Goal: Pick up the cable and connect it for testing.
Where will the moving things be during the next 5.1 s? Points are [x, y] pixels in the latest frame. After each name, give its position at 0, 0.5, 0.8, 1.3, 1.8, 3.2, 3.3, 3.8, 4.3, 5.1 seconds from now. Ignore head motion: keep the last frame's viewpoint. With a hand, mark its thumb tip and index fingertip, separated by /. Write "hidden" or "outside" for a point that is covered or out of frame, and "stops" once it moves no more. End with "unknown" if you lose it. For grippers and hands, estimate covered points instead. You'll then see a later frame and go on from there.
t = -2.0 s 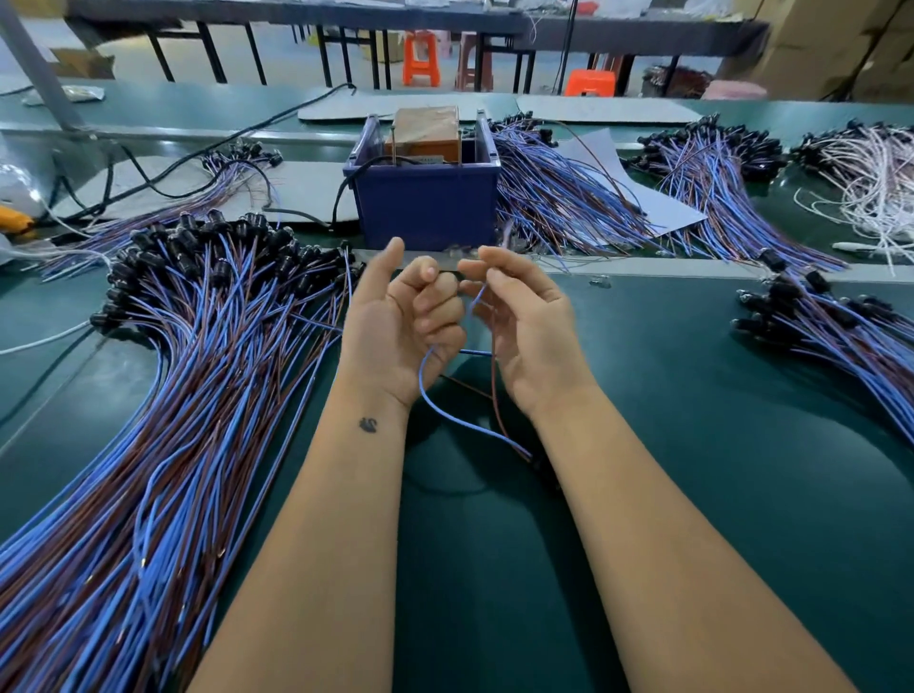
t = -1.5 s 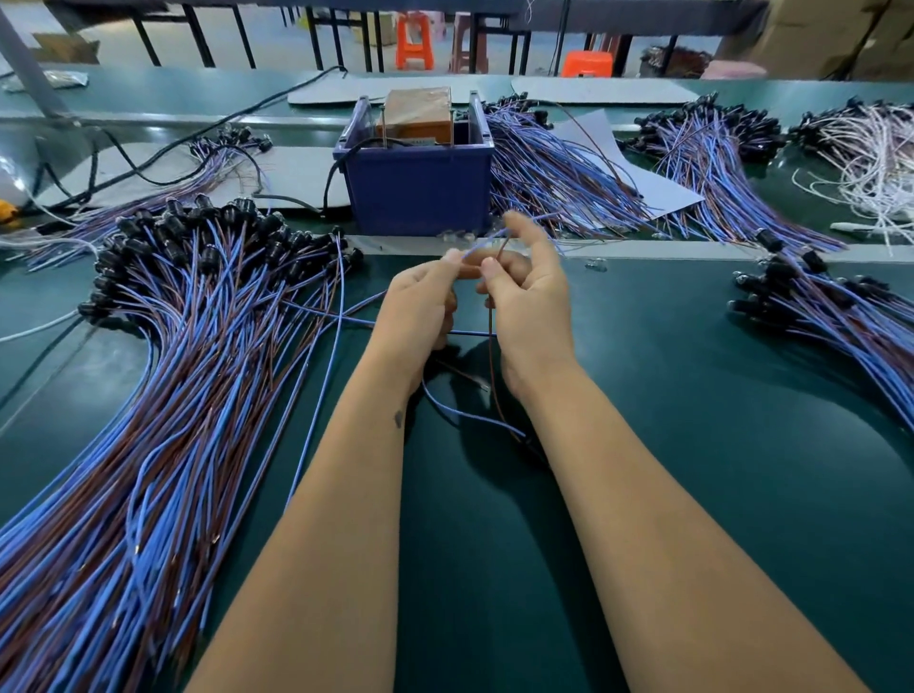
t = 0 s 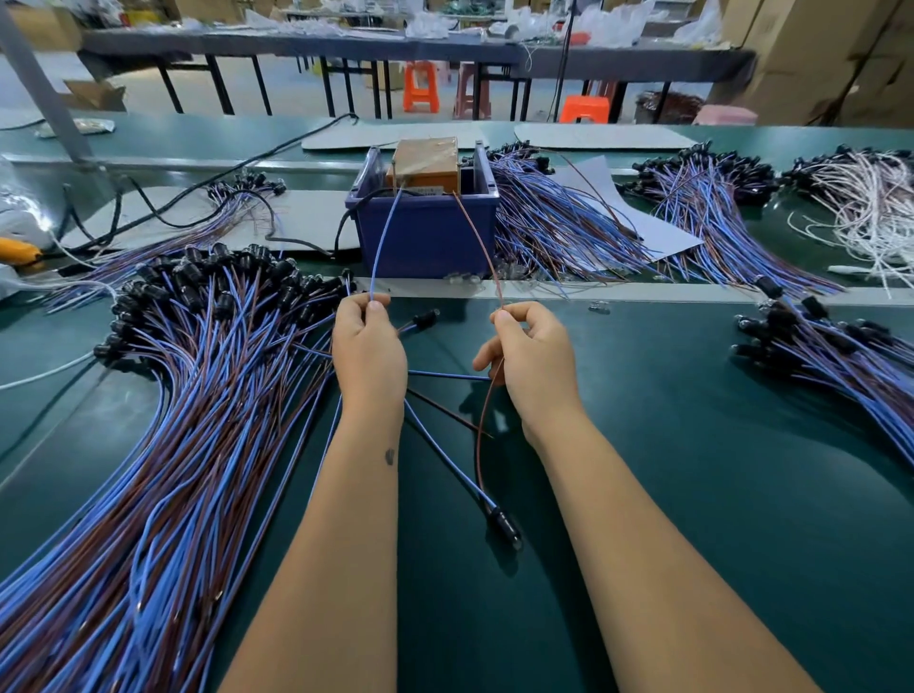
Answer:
blue and brown cable with bulb socket: [380, 350] [382, 350] [377, 348] [381, 345] [382, 345] [385, 346] [386, 346] [455, 359] [426, 334] [569, 305]
left hand: [368, 304]/[390, 303] [369, 303]/[389, 299] [361, 300]/[378, 292] [365, 296]/[379, 285] [365, 296]/[378, 285] [369, 296]/[383, 285] [371, 295]/[387, 285] [457, 287]/[479, 290] [386, 285]/[404, 290] [485, 333]/[511, 336]
right hand: [499, 314]/[491, 321] [503, 313]/[493, 318] [504, 311]/[493, 318] [504, 310]/[493, 316] [503, 310]/[492, 316] [511, 312]/[499, 316] [510, 311]/[498, 316] [464, 321]/[453, 329] [417, 361]/[417, 320] [645, 269]/[606, 285]

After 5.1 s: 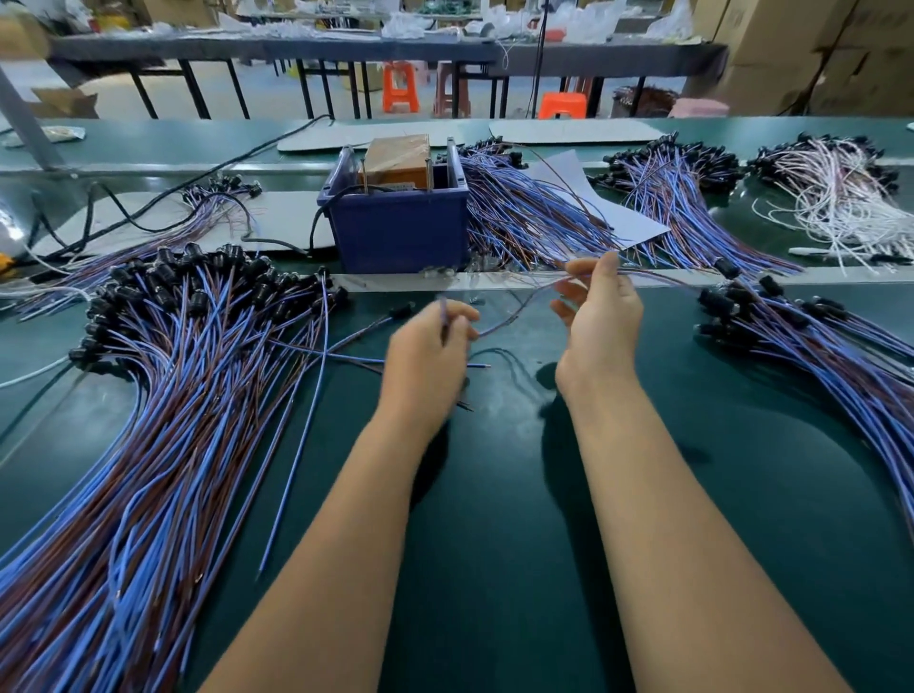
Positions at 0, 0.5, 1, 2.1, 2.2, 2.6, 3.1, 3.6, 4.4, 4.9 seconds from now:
blue and brown cable with bulb socket: [536, 291] [888, 425] hidden hidden hidden hidden hidden hidden hidden hidden
blue and brown cable with bulb socket: [318, 389] [318, 389] [318, 389] [309, 382] [310, 379] [392, 307] [446, 291] [433, 308] [428, 331] [401, 345]
left hand: [457, 322]/[481, 323] [846, 586]/outside [695, 394]/[713, 398] [326, 336]/[298, 294] [320, 322]/[306, 284] [432, 314]/[459, 289] [435, 311]/[470, 298] [381, 288]/[416, 295] [427, 299]/[452, 301] [392, 312]/[410, 296]
right hand: [606, 254]/[569, 270] [786, 282]/[804, 311] [711, 312]/[714, 277] [420, 331]/[409, 330] [418, 329]/[405, 328] [421, 297]/[404, 301] [467, 274]/[441, 289] [423, 287]/[410, 292] [434, 295]/[419, 291] [468, 282]/[457, 287]

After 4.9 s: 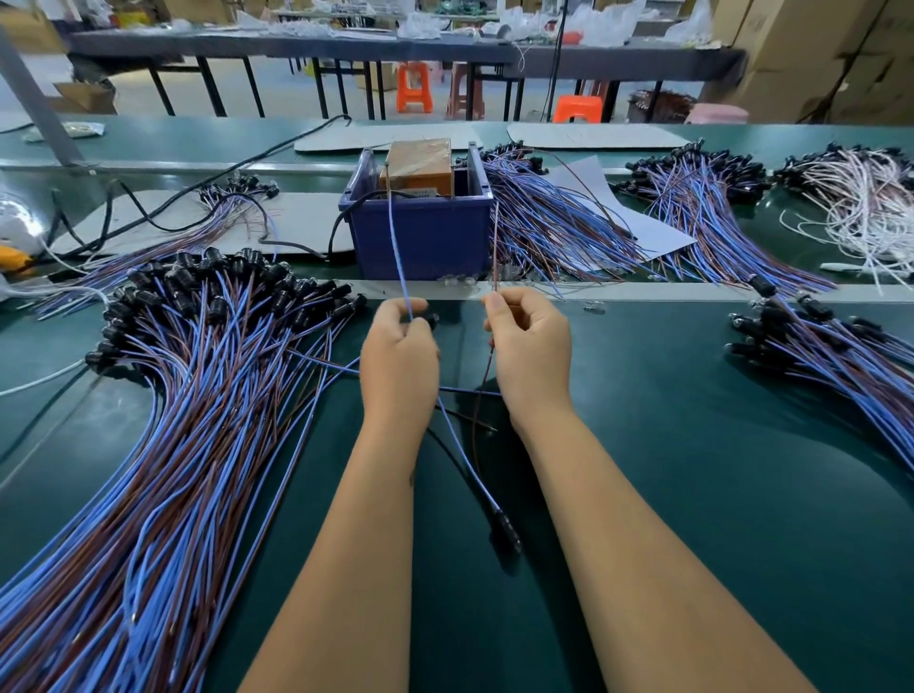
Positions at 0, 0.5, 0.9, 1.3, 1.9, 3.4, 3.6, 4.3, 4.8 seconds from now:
blue and brown cable with bulb socket: [423, 357] [409, 365] [406, 364] [404, 363] [405, 363] [432, 360] [436, 361] [451, 299] [586, 375]
left hand: [414, 323]/[433, 307] [400, 307]/[424, 316] [396, 310]/[418, 318] [394, 313]/[415, 316] [394, 313]/[415, 316] [426, 304]/[456, 307] [435, 304]/[464, 310] [400, 301]/[387, 309] [573, 401]/[586, 401]
right hand: [494, 294]/[483, 300] [471, 305]/[462, 302] [482, 304]/[472, 301] [479, 302]/[471, 298] [480, 302]/[470, 297] [451, 322]/[452, 316] [445, 325]/[442, 315] [488, 285]/[461, 285] [598, 288]/[575, 302]

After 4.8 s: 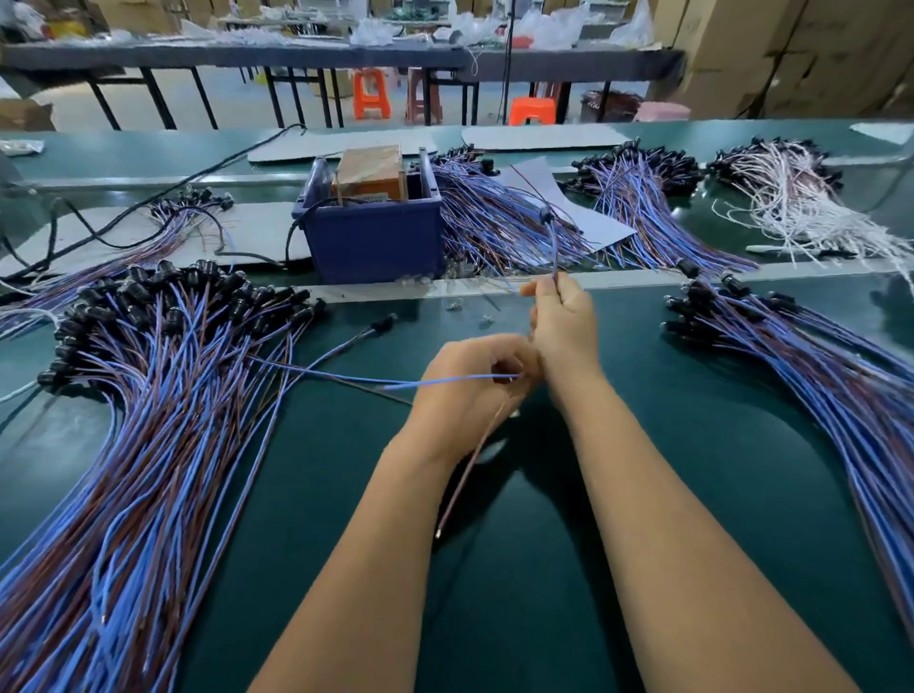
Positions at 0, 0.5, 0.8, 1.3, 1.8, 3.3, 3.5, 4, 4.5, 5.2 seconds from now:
blue and brown cable with bulb socket: [531, 357] [866, 404] hidden hidden hidden hidden hidden hidden hidden hidden
blue and brown cable with bulb socket: [303, 374] [303, 374] [303, 374] [303, 374] [320, 372] [455, 365] [433, 344] [409, 350] [408, 351] [368, 364]
left hand: [524, 383]/[536, 382] [777, 461]/[824, 449] [749, 436]/[788, 420] [456, 326]/[472, 315] [344, 347]/[349, 327] [414, 303]/[439, 317] [425, 308]/[433, 306] [384, 311]/[390, 310] [370, 306]/[391, 304] [350, 312]/[371, 305]
right hand: [544, 278]/[523, 293] [769, 288]/[745, 280] [823, 332]/[829, 298] [472, 332]/[468, 298] [416, 349]/[401, 348] [435, 316]/[415, 323] [426, 322]/[410, 324] [435, 322]/[426, 323] [444, 316]/[436, 307] [456, 322]/[449, 316]

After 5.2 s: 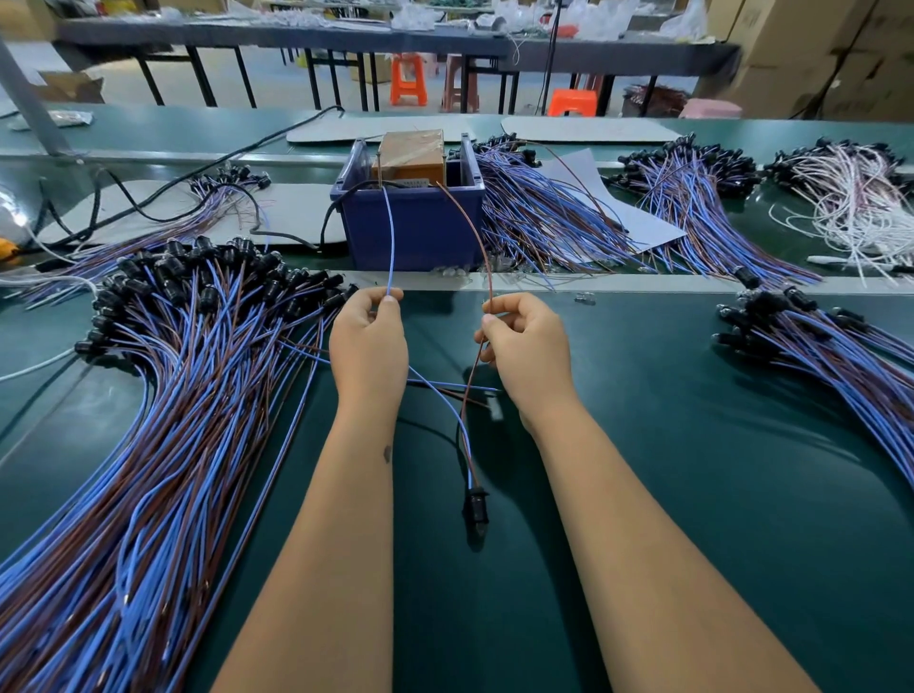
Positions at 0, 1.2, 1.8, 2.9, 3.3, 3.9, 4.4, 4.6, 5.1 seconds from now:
blue and brown cable with bulb socket: [400, 357] [394, 356] [448, 351] [509, 331] [795, 401] outside outside hidden hidden
left hand: [382, 301]/[404, 295] [371, 304]/[389, 294] [433, 288]/[452, 292] [496, 330]/[509, 330] [741, 430]/[778, 431] [862, 520]/outside [478, 323]/[507, 320] [394, 323]/[412, 321] [345, 328]/[335, 304]
right hand: [491, 318]/[485, 312] [497, 318]/[491, 309] [442, 326]/[432, 305] [586, 274]/[557, 293] [747, 281]/[725, 303] [883, 348]/[858, 301] [496, 336]/[481, 312] [451, 330]/[437, 324] [441, 344]/[431, 345]

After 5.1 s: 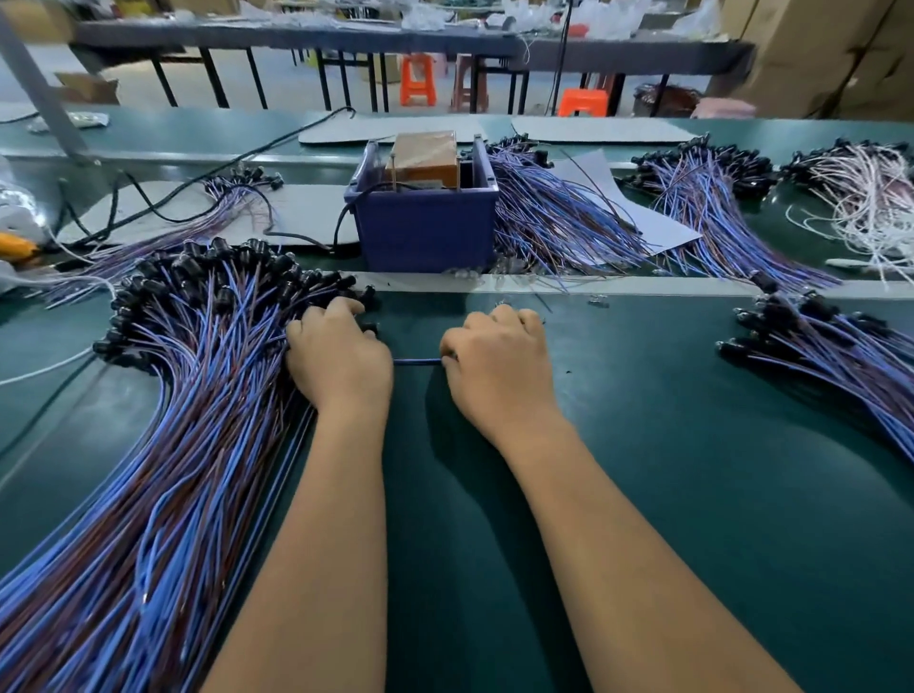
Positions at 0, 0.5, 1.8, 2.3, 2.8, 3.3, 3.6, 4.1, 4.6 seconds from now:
blue and brown cable with bulb socket: hidden [355, 331] [532, 356] [507, 367] [498, 370] [516, 352] [525, 341] [551, 330] [488, 353]
left hand: [358, 330]/[348, 307] [474, 273]/[480, 245] [411, 320]/[423, 345] [406, 359]/[422, 323] [426, 359]/[438, 328] [489, 345]/[464, 320] [489, 350]/[463, 335] [538, 418]/[549, 403] [437, 312]/[463, 310]
right hand: [453, 347]/[444, 348] [468, 289]/[417, 308] [542, 287]/[535, 274] [499, 310]/[483, 305] [483, 320]/[471, 319] [507, 301]/[495, 304] [523, 289]/[511, 293] [551, 278]/[541, 276] [479, 303]/[467, 304]

